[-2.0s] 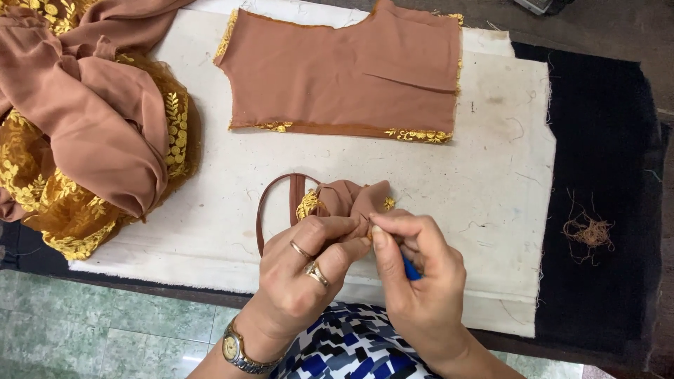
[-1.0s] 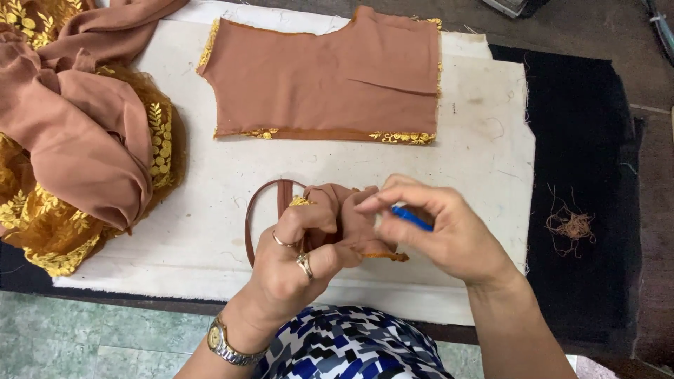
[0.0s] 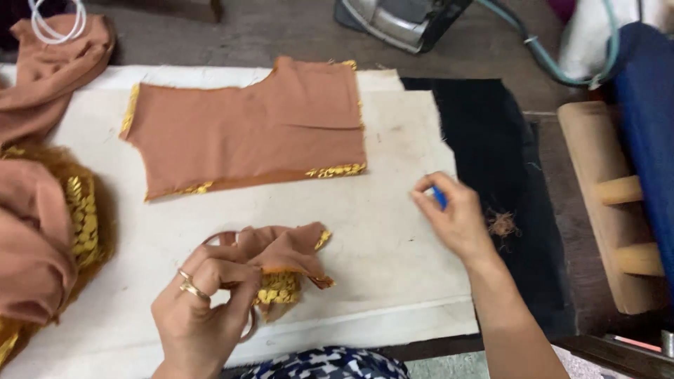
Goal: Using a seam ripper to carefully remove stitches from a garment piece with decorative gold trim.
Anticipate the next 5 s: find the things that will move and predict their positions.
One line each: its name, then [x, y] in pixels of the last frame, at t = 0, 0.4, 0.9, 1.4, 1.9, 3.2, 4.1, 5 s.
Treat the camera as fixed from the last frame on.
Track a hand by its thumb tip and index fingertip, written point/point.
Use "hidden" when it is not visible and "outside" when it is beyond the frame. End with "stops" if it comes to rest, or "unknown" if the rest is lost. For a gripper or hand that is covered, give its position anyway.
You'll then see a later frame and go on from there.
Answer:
blue seam ripper: [438, 196] [479, 226] [499, 222] [410, 238] [396, 237] [351, 249] [380, 270] [365, 280]
brown gold-trimmed garment piece with zipper: [276, 265] [291, 257] [289, 258] [287, 257] [306, 265] [272, 261] stops
left hand: [254, 260]/[248, 286] [281, 262]/[288, 243] [265, 269]/[280, 234] [270, 255]/[280, 230] [276, 266]/[273, 287] [291, 271]/[270, 300] [299, 272]/[287, 288] [300, 273]/[304, 271]
right hand: [414, 195]/[419, 197] [477, 224]/[479, 220] [480, 222]/[495, 229] [371, 240]/[369, 223] [355, 249]/[361, 259] [312, 258]/[318, 267] [331, 256]/[309, 244] [322, 278]/[297, 261]

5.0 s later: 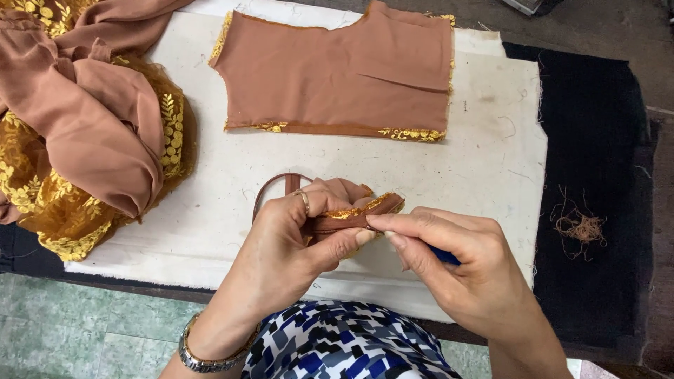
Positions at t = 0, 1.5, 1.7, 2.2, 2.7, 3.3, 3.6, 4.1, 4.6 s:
blue seam ripper: [440, 254] [432, 253] [431, 251] [451, 258] [439, 255] [431, 252] [424, 254] hidden hidden
left hand: [372, 230]/[375, 230] [375, 231]/[364, 234] [377, 233]/[364, 241] [374, 227]/[372, 227] [370, 226]/[368, 225] [371, 223]/[364, 229] [371, 220]/[367, 225] [382, 226]/[380, 223] [369, 220]/[355, 240]
right hand: [393, 241]/[370, 219] [390, 235]/[372, 215] [387, 235]/[371, 220] [403, 233]/[388, 212] [393, 233]/[377, 216] [389, 229]/[378, 210] [387, 226]/[381, 210] [401, 216]/[390, 211] [404, 212]/[393, 200]

